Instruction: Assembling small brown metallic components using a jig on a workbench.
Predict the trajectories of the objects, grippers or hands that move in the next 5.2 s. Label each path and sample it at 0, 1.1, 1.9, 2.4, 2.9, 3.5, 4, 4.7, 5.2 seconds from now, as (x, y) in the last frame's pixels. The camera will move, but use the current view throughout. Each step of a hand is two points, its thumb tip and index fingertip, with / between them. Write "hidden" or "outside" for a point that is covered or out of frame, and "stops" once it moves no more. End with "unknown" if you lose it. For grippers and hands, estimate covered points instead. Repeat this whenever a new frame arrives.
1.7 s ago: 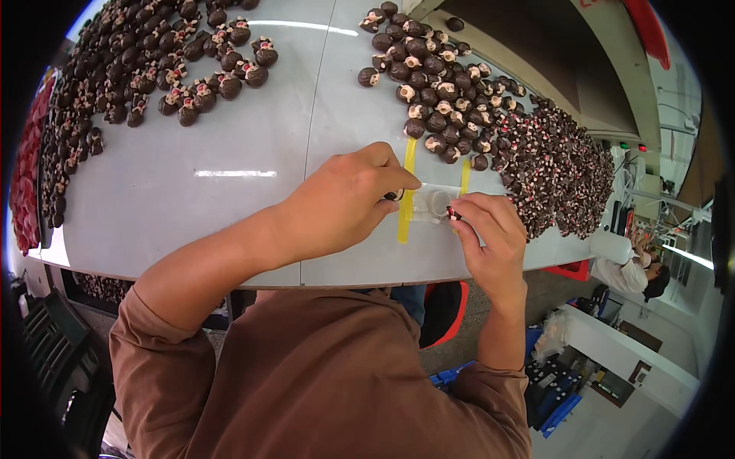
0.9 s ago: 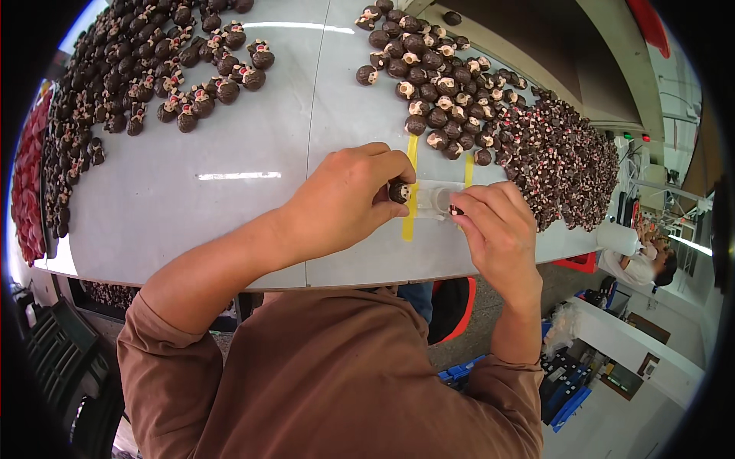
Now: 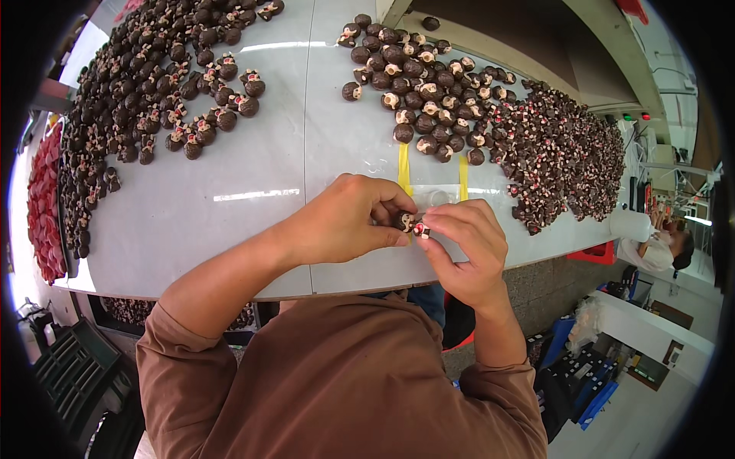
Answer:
round brown doll head: (404, 221) (286, 108) (247, 80) stops
small brown and pink doll body: (421, 229) (279, 96) (244, 70) stops
round brown doll head: (351, 91) (351, 91) (355, 91) (393, 194) (392, 203) (395, 206) (409, 227) (405, 228) (387, 245)
small brown and pink doll body: hidden (504, 194) (497, 212) (475, 212) (457, 211) (451, 209) (442, 234) (424, 238) (396, 231)
left hand: (403, 241)/(408, 213) (300, 113)/(269, 98) (350, 109)/(340, 76) (388, 200)/(392, 177) (392, 219)/(404, 195) (391, 220)/(406, 196) (411, 247)/(409, 219) (406, 253)/(406, 222) (398, 261)/(402, 225)
right hand: (426, 234)/(430, 218) (504, 193)/(509, 192) (487, 213)/(494, 204) (468, 221)/(475, 199) (465, 218)/(463, 200) (460, 218)/(457, 198) (441, 242)/(452, 223) (424, 244)/(432, 227) (438, 238)/(458, 227)

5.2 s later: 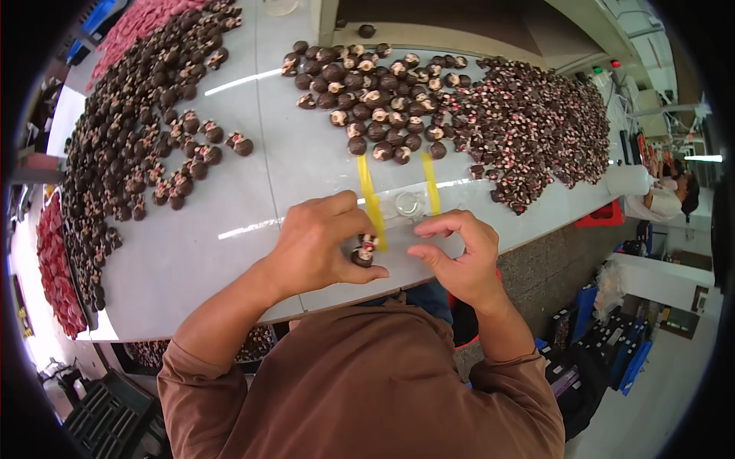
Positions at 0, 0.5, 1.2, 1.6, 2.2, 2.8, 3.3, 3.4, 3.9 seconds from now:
round brown doll head: (362, 257) (260, 147) (227, 136) stops
small brown and pink doll body: (367, 242) (254, 138) (226, 124) stops
round brown doll head: (339, 118) (339, 118) (335, 122) (322, 174) (350, 213) (354, 219) (367, 227) (372, 233) (372, 235)
small brown and pink doll body: hidden (473, 179) (451, 199) (440, 211) (425, 207) (420, 210) (405, 233) (397, 235) (388, 239)
left hand: (378, 270)/(374, 235) (276, 145)/(244, 142) (318, 128)/(330, 115) (327, 176)/(330, 158) (357, 231)/(364, 203) (360, 238)/(370, 205) (373, 249)/(370, 217) (375, 252)/(377, 222) (374, 253)/(376, 224)
right hand: (414, 240)/(431, 225) (472, 184)/(476, 169) (452, 208)/(453, 189) (442, 218)/(441, 196) (434, 214)/(424, 196) (432, 212)/(418, 196) (411, 239)/(409, 221) (401, 242)/(401, 224) (393, 245)/(392, 228)

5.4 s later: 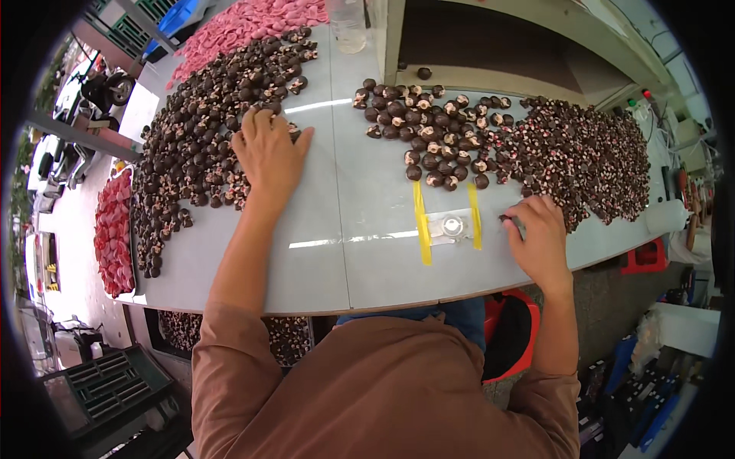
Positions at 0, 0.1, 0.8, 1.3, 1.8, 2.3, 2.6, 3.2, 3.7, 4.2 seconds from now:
small brown and pink doll body: (373, 132) (373, 132) (384, 142) (511, 164) hidden hidden hidden hidden hidden hidden
round brown doll head: (450, 182) (450, 182) (450, 182) (449, 183) (449, 183) (408, 219) (400, 223) (399, 223) (406, 226) (414, 234)
small brown and pink doll body: (505, 218) (506, 233) (516, 228) (514, 229) (510, 229) (514, 227) (511, 229) (509, 236) (500, 236) (471, 231)
left hand: (315, 134)/(289, 125) (307, 127)/(281, 118) (388, 153)/(379, 143) (485, 184)/(489, 176) (442, 190)/(454, 175) (404, 223)/(414, 208) (408, 238)/(410, 216) (405, 237)/(405, 221) (413, 238)/(415, 223) (418, 246)/(418, 224)
right hand: (513, 220)/(516, 211) (512, 226)/(513, 223) (512, 235)/(517, 219) (517, 241)/(523, 224) (509, 241)/(515, 219) (514, 243)/(517, 231) (508, 236)/(512, 223) (505, 246)/(507, 224) (500, 245)/(502, 226) (482, 239)/(474, 221)

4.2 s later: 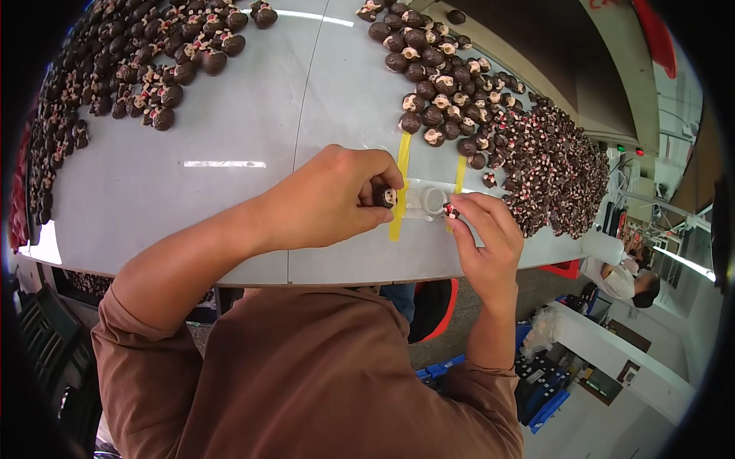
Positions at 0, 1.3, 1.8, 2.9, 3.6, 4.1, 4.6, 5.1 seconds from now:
round brown doll head: (386, 197) (394, 211) (392, 213) (306, 97) (264, 60) stops
small brown and pink doll body: (451, 210) (419, 224) (412, 224) (298, 83) (262, 46) stops
round brown doll head: (409, 123) (409, 123) (409, 123) (409, 123) (399, 116) (392, 186) (386, 190) (383, 198)
small brown and pink doll body: (489, 179) (489, 179) (489, 179) (484, 178) (473, 201) (454, 221) (448, 210) (441, 209)
left hand: (386, 213)/(390, 184) (386, 229)/(397, 201) (385, 230)/(395, 202) (319, 108)/(297, 80) (400, 132)/(381, 99) (385, 186)/(396, 169) (383, 210)/(391, 185) (381, 218)/(393, 186)
right hand: (454, 218)/(456, 199) (416, 232)/(430, 213) (410, 231)/(422, 216) (482, 181)/(496, 177) (464, 208)/(475, 190) (448, 227)/(457, 204) (449, 218)/(452, 198) (448, 215)/(447, 196)

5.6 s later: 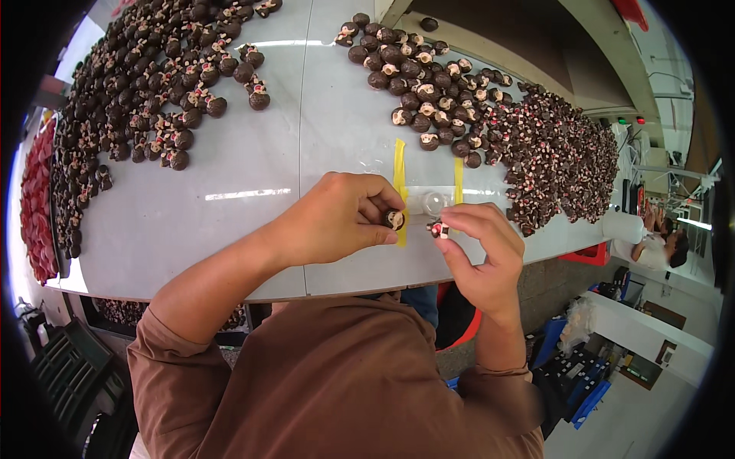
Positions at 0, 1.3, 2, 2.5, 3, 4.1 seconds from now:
round brown doll head: (393, 218) (396, 231) (271, 105) stops
small brown and pink doll body: (439, 229) (412, 234) (267, 95) stops
round brown doll head: (428, 141) (428, 141) (428, 141) (428, 141) (388, 140) (377, 182)
small brown and pink doll body: hidden hidden (485, 158) (479, 171) (478, 188) (480, 215)
left hand: (393, 239)/(396, 209) (399, 251)/(410, 213) (290, 114)/(255, 95) (419, 151)/(402, 127) (378, 151)/(368, 131) (375, 199)/(379, 172)
right hand: (440, 236)/(446, 217) (406, 244)/(417, 223) (486, 167)/(491, 153) (477, 180)/(485, 172) (478, 197)/(486, 189) (474, 224)/(483, 204)

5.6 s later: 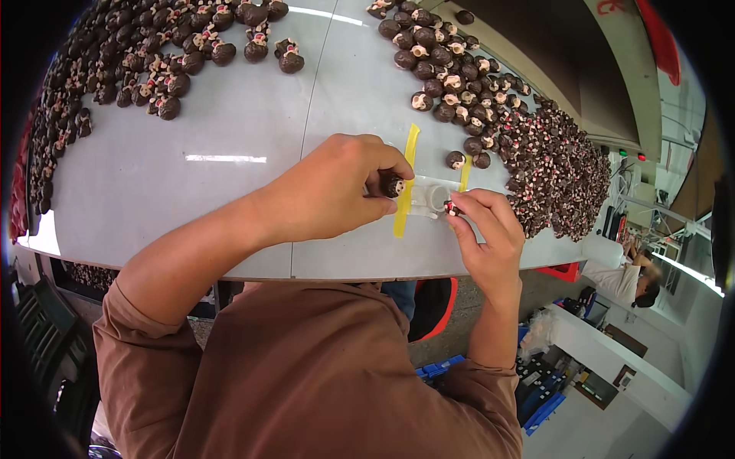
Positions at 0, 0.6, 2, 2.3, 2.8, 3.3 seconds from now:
round brown doll head: (392, 185) (392, 187) (395, 216) (396, 225) (315, 84) (288, 52)
small brown and pink doll body: (452, 208) (449, 207) (414, 223) (413, 218) (310, 72) (291, 39)
small brown and pink doll body: hidden hidden hidden hidden (506, 182) (492, 199)
left hand: (392, 202)/(402, 178) (386, 204)/(404, 175) (390, 233)/(404, 198) (398, 251)/(413, 210) (328, 96)/(301, 76) (315, 63)/(297, 24)
right hand: (453, 217)/(456, 194) (451, 217)/(450, 193) (412, 232)/(424, 212) (411, 232)/(434, 210) (505, 185)/(513, 187) (484, 194)/(498, 192)

